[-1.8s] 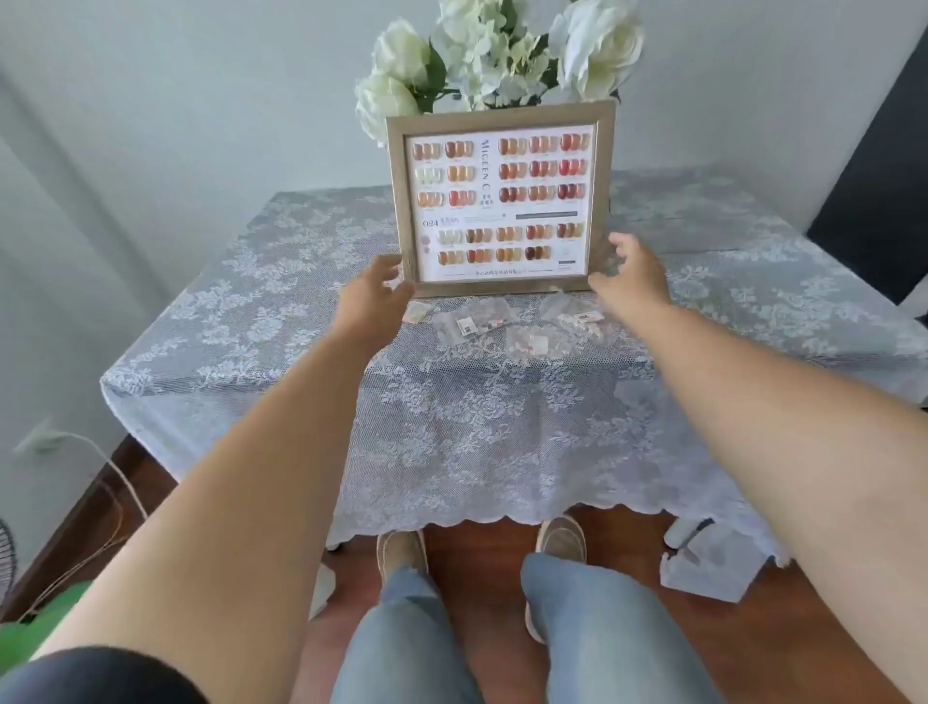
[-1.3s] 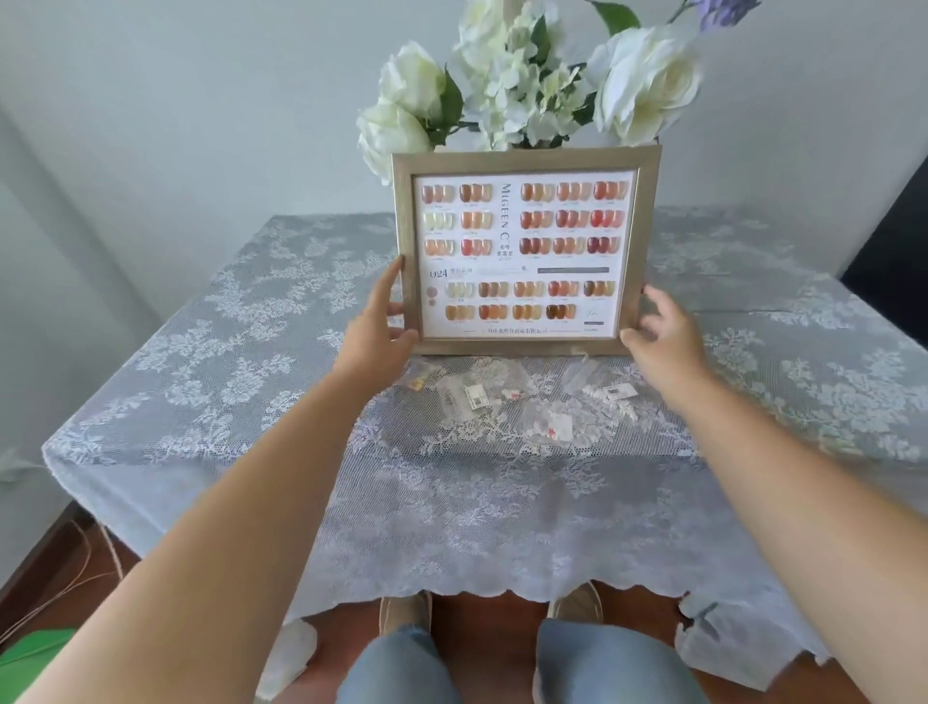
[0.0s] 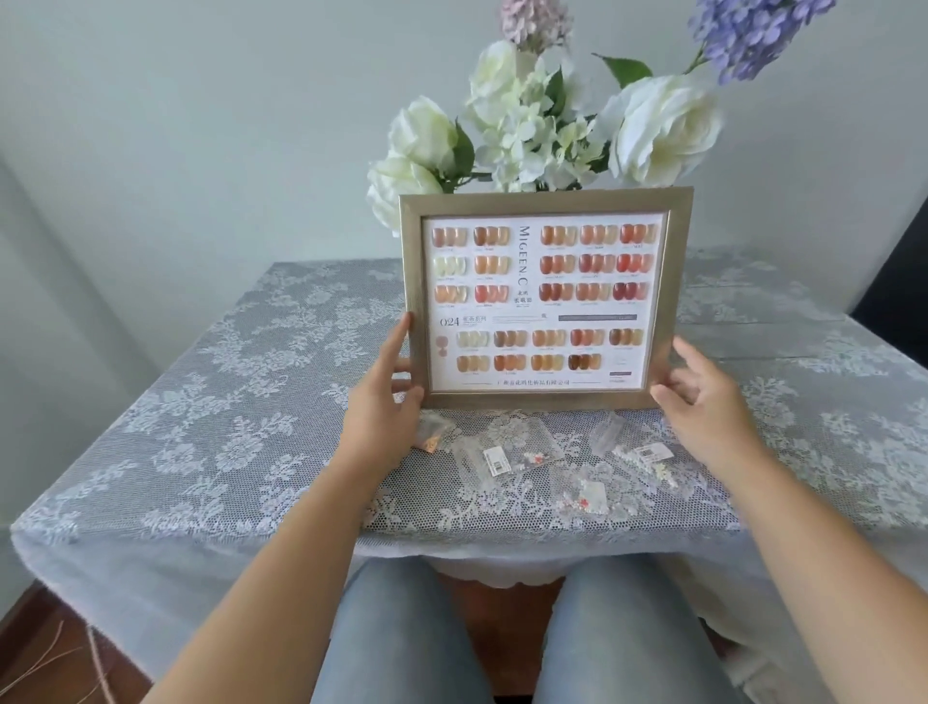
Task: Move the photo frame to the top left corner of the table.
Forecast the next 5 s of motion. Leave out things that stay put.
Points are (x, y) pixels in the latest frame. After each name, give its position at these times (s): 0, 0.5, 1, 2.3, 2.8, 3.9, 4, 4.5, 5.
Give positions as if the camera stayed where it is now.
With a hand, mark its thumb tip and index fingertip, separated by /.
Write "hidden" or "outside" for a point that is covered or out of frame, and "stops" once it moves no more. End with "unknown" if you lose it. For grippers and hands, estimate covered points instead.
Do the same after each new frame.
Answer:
gold photo frame with nail color chart: (542, 300) (410, 309) (234, 316) (316, 220) (341, 211) (347, 221) (346, 221) (350, 224) (346, 232)
left hand: (415, 389)/(404, 312) (285, 431)/(249, 351) (133, 455)/(69, 378) (234, 291)/(225, 233) (267, 272)/(261, 221) (272, 283)/(263, 232) (272, 284)/(263, 233) (273, 291)/(265, 243) (329, 307)/(325, 271)
right hand: (650, 394)/(675, 336) (551, 389)/(566, 323) (395, 365)/(394, 305) (401, 269)/(414, 255) (417, 261)/(422, 231) (421, 272)/(432, 244) (423, 273)/(433, 245) (427, 273)/(445, 263) (428, 276)/(433, 269)

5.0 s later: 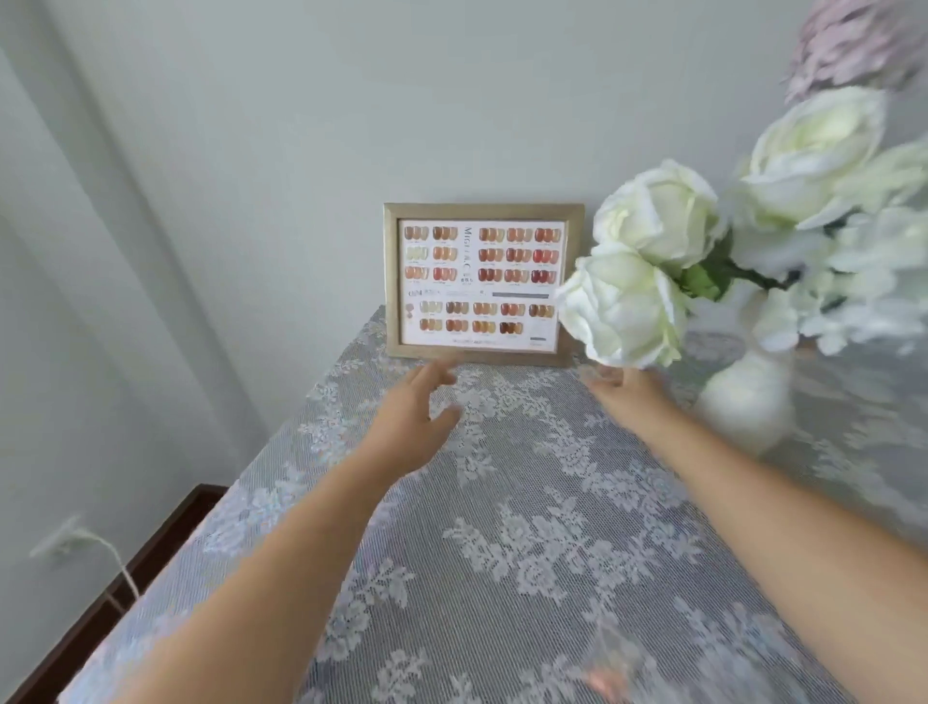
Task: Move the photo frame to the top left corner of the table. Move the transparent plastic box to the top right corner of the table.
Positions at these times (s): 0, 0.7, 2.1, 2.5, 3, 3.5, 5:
left hand: (460, 404)/(460, 356) (690, 697)/(666, 607) outside outside outside outside outside/(578, 623)
right hand: (586, 372)/(590, 361) (883, 663)/(857, 629) outside outside outside outside outside

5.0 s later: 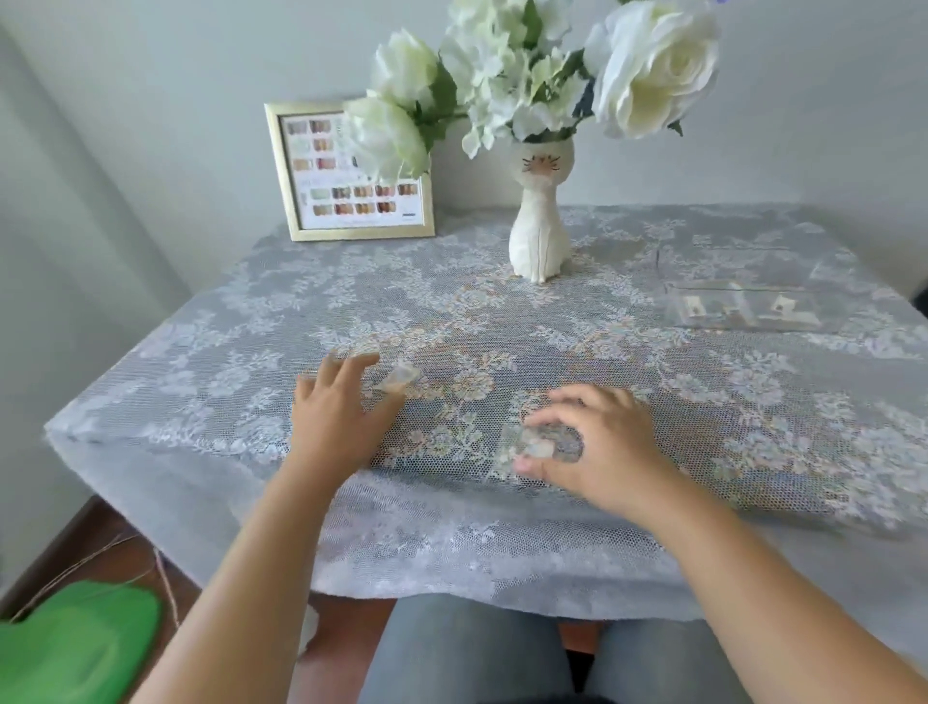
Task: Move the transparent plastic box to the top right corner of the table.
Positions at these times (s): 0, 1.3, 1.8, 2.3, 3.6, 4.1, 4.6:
small clear bag with orange pieces: (399, 382) (389, 363) (519, 340) (699, 261) hidden hidden hidden
small clear bag with bright red charm: (531, 447) (564, 420) (636, 388) (838, 258) (707, 312) hidden hidden
left hand: (399, 391)/(374, 357) (402, 367)/(400, 368) (519, 328)/(528, 330) (697, 250)/(697, 252) (718, 282)/(737, 278) (634, 278)/(650, 260) (503, 313)/(509, 297)
right hand: (517, 465)/(525, 416) (551, 435)/(562, 420) (645, 396)/(641, 383) (846, 255)/(816, 245) (786, 260)/(763, 299) (775, 245)/(742, 258) (600, 270)/(586, 263)

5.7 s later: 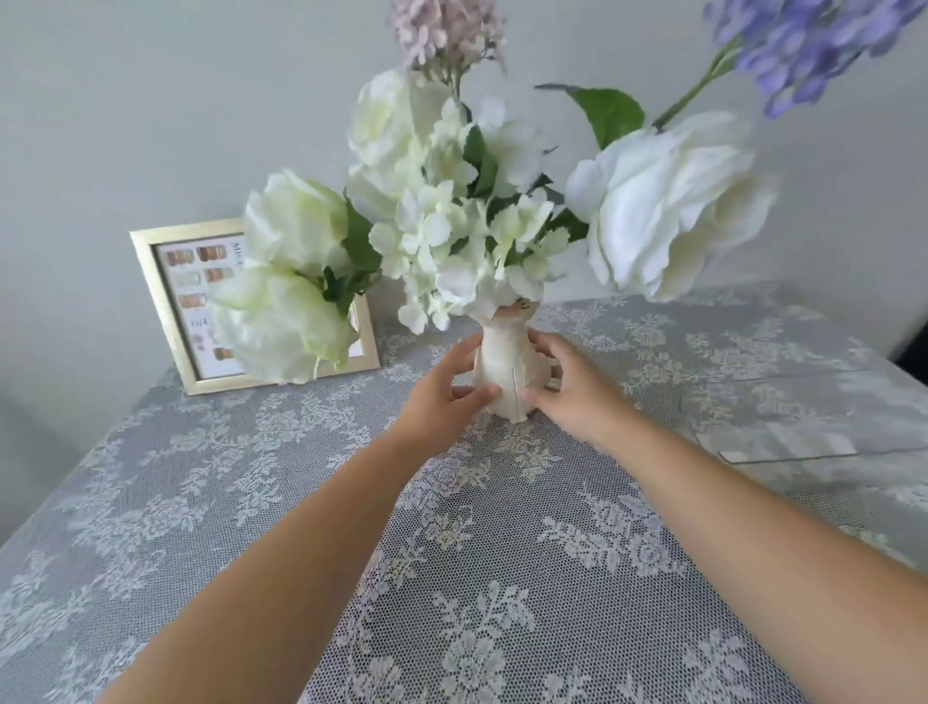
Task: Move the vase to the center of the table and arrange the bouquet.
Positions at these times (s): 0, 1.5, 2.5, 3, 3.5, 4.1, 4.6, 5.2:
white cat-shaped vase: (508, 360) (490, 305) (479, 296) stops
single large white rose: (674, 206) (604, 170) (565, 140) (516, 89) (487, 71) (481, 85) (506, 63) (504, 61)
spray of cream-green roses: (287, 279) (319, 216) (309, 205) (320, 112) (382, 93) (401, 96) (374, 116) (368, 129)
white hydrangea stem: (464, 244) (454, 186) (372, 102) stops
purple lilac stem: (812, 41) (714, 6) outside stops
left hand: (498, 386)/(486, 335) (476, 327)/(467, 283) (358, 239)/(244, 197) (361, 144)/(314, 88) (406, 115)/(375, 59) (409, 113)/(395, 83) (364, 103)/(346, 101) (355, 114)/(338, 121)
right hand: (517, 391)/(523, 329) (499, 335)/(506, 288) (527, 207)/(609, 94) (518, 125)/(534, 89) (492, 76)/(509, 46) (484, 95)/(491, 64) (522, 71)/(534, 51) (522, 72)/(535, 54)

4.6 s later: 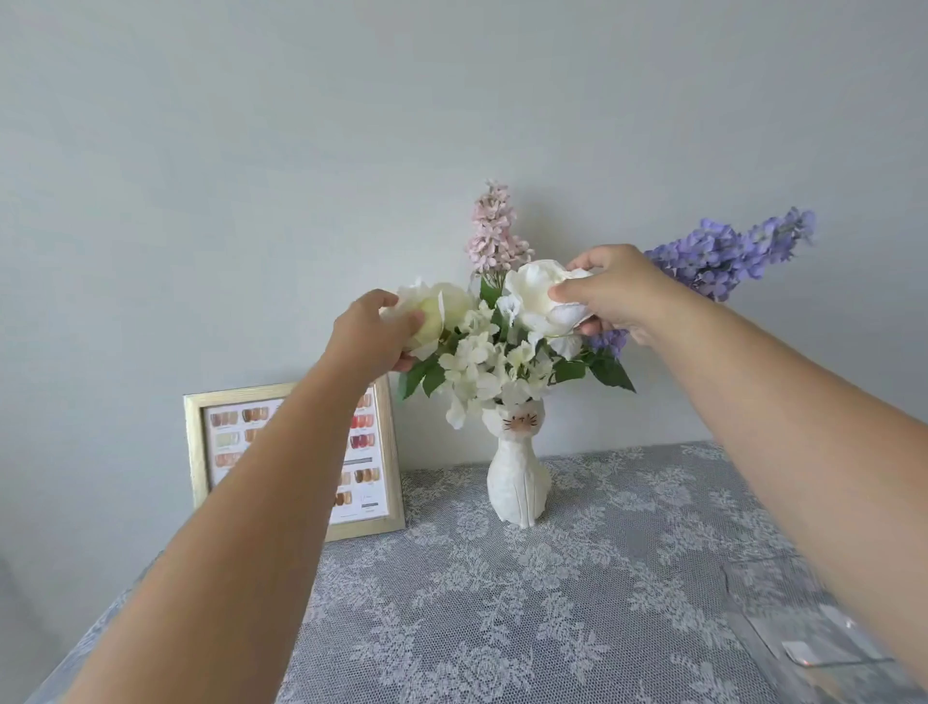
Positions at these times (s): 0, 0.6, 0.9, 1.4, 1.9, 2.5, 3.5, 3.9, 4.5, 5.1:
single large white rose: (545, 299) (545, 300) (532, 317) (526, 347) (567, 386) stops
spray of cream-green roses: (423, 315) (417, 323) (427, 321) (425, 325) (426, 330) (422, 330) (467, 365) (474, 367) (484, 376) (492, 386)
white hydrangea stem: (490, 370) (490, 370) (490, 370) (490, 370) (466, 375) (445, 326) (506, 289) (496, 250) (502, 309) (502, 333)
left hand: (418, 307)/(400, 302) (409, 314)/(391, 316) (422, 315)/(402, 315) (420, 323)/(399, 320) (422, 331)/(404, 331) (423, 331)/(410, 324) (488, 373)/(461, 359) (486, 394)/(474, 363) (494, 400)/(481, 378) (504, 407)/(489, 378)
right hand: (549, 292)/(559, 279) (549, 292)/(560, 281) (532, 311)/(537, 293) (534, 342)/(536, 331) (447, 374)/(447, 311) (471, 320)/(470, 287) (506, 293)/(513, 244) (497, 236)/(506, 196) (498, 311)/(505, 269) (519, 321)/(522, 323)

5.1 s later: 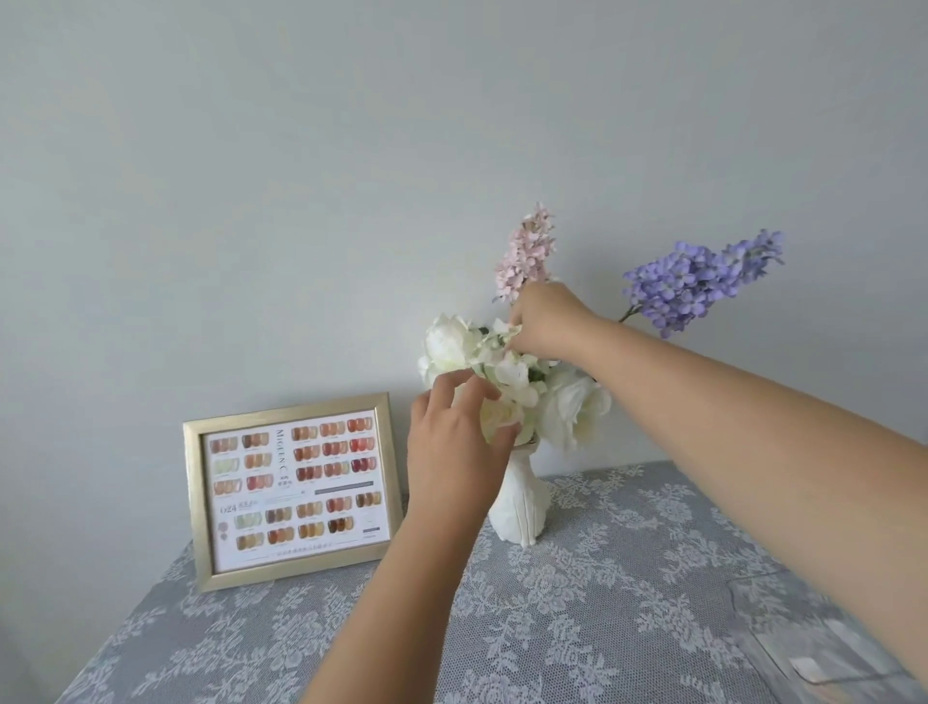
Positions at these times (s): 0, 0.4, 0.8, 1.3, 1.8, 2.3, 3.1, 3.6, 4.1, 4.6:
spray of cream-green roses: (496, 406) (496, 405) (494, 403) (500, 399) (506, 402) (509, 402) (502, 401) (515, 397) (492, 419) (491, 422)
white hydrangea stem: (508, 356) (521, 339) (521, 339) (521, 339) (521, 339) (521, 339) (521, 339) (521, 339) (521, 339) (497, 357)
purple lilac stem: (696, 279) (696, 279) (636, 235) (508, 180) (504, 257) (514, 260) (525, 264) (538, 265) (529, 269) (532, 272)
left hand: (509, 427)/(493, 398) (511, 432)/(497, 383) (494, 426)/(495, 387) (497, 410)/(501, 388) (502, 406)/(505, 387) (503, 406)/(506, 388) (497, 412)/(503, 393) (536, 415)/(536, 386) (478, 483)/(459, 459) (553, 519)/(508, 463)
right hand: (520, 341)/(523, 343) (631, 367)/(628, 351) (605, 286)/(607, 296) (540, 233)/(548, 218) (533, 300)/(535, 261) (533, 316)/(530, 293) (541, 330)/(538, 321) (551, 345)/(540, 331) (531, 353)/(533, 343) (533, 352)/(533, 350)

